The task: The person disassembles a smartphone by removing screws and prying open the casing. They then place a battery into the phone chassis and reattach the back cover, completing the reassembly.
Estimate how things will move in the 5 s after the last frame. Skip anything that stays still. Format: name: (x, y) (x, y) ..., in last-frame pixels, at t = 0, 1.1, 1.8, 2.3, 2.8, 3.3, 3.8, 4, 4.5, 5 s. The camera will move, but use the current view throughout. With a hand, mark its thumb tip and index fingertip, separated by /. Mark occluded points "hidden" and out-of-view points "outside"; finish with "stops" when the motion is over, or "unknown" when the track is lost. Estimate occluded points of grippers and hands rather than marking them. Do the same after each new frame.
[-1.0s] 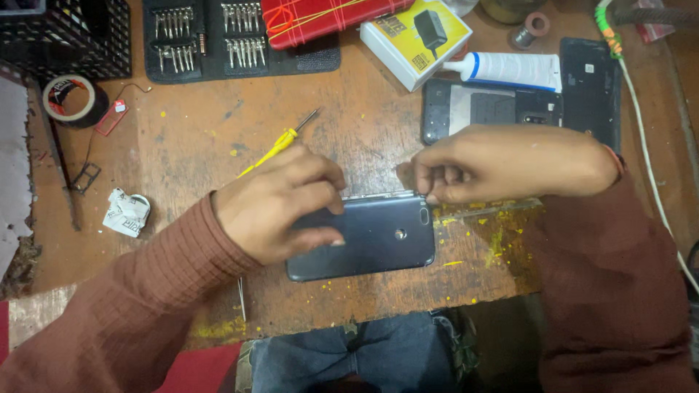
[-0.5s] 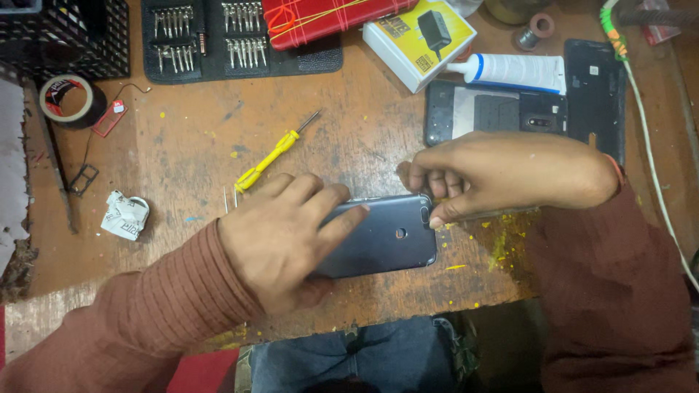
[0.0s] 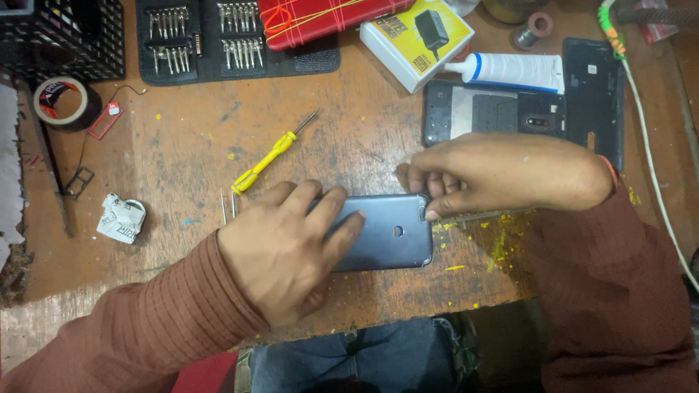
dark blue smartphone: (358, 234) (360, 234) (366, 207) (370, 175) (380, 164) (392, 172) (391, 183) (391, 191) (371, 187) (360, 182)
left hand: (315, 294)/(353, 214) (337, 282)/(356, 215) (357, 245)/(375, 198) (354, 214)/(352, 166) (320, 190)/(338, 154) (352, 216)/(351, 164) (346, 225)/(343, 179) (345, 233)/(345, 184) (354, 212)/(354, 167) (359, 201)/(349, 154)
right hand: (423, 220)/(412, 192) (434, 222)/(422, 194) (446, 259)/(390, 184) (419, 182)/(390, 156) (437, 170)/(423, 157) (452, 193)/(451, 162) (455, 211)/(453, 174) (463, 227)/(455, 183) (405, 231)/(411, 192) (404, 224)/(399, 177)

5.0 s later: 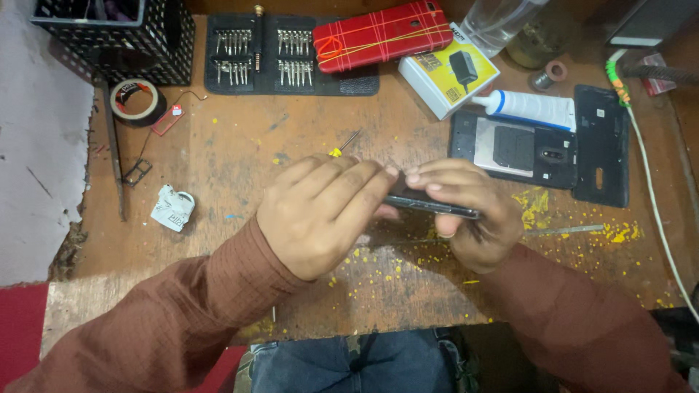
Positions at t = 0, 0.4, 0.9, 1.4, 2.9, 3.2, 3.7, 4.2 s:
dark blue smartphone: (395, 192) (390, 211) (412, 201) (409, 188) (403, 203) (398, 200) (374, 215) (364, 214)
left hand: (392, 209)/(390, 165) (392, 227)/(398, 189) (387, 235)/(398, 195) (333, 173)/(349, 153) (384, 222)/(392, 182) (385, 210)/(377, 182) (416, 249)/(417, 183) (410, 231)/(406, 199)
right hand: (433, 234)/(430, 191) (426, 271)/(436, 205) (433, 212)/(438, 199) (436, 210)/(467, 167) (410, 230)/(436, 208) (427, 242)/(433, 195) (438, 221)/(426, 205) (409, 226)/(415, 206)

